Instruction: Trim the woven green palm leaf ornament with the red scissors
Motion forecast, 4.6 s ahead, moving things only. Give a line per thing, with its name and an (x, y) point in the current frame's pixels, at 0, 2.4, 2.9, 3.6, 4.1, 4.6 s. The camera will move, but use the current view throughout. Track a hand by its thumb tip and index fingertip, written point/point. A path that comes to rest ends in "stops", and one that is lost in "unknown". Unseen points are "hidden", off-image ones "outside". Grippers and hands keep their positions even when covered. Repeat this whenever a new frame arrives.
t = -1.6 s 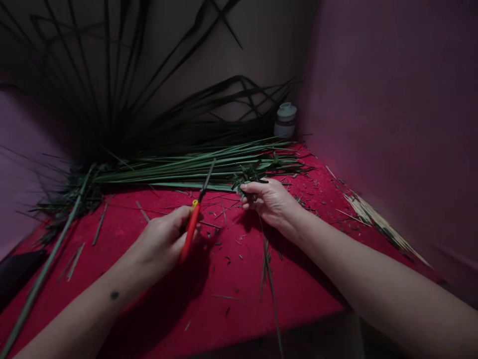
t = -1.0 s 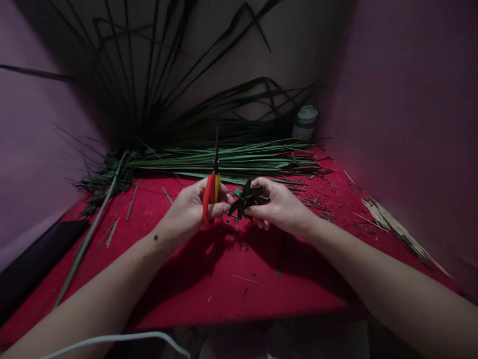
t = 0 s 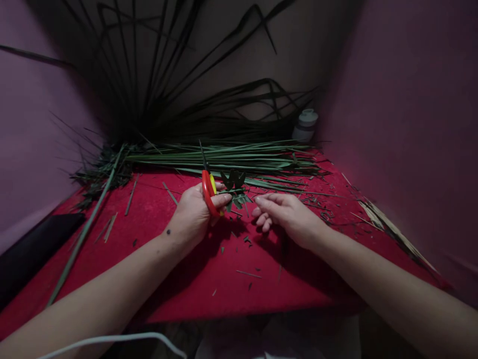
red and yellow scissors: (208, 183) hidden hidden (228, 226) stops
woven green palm leaf ornament: (235, 188) (268, 174) stops
right hand: (254, 200)/(253, 209) (274, 178)/(280, 172) stops

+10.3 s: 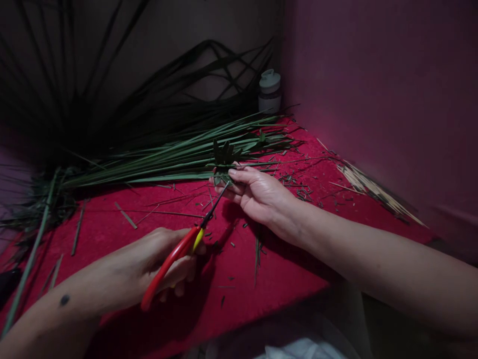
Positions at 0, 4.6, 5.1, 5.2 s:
right hand: (228, 173)/(235, 167) (224, 182)/(229, 173) (226, 180)/(230, 172) (227, 179)/(232, 172)

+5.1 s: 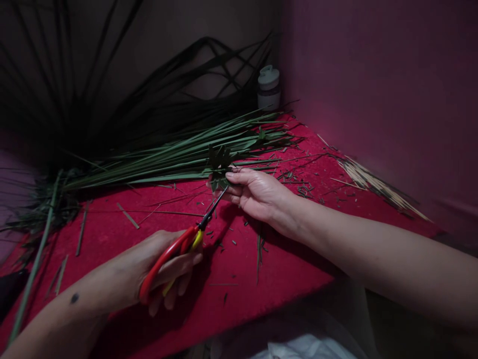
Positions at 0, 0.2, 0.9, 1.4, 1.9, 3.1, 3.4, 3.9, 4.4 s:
red and yellow scissors: hidden hidden (138, 188) (142, 191) (139, 189) (149, 193) (149, 193) (152, 195) (163, 199)
woven green palm leaf ornament: (220, 167) (220, 165) (209, 180) (204, 206) (189, 203) (193, 206) (193, 206) (195, 207) (200, 203)
right hand: (226, 178)/(230, 170) (228, 177)/(232, 170) (216, 199)/(218, 172) (218, 216)/(209, 190) (210, 219)/(200, 190) (204, 217)/(206, 193) (211, 216)/(204, 194) (212, 210)/(206, 194) (192, 211)/(198, 208)

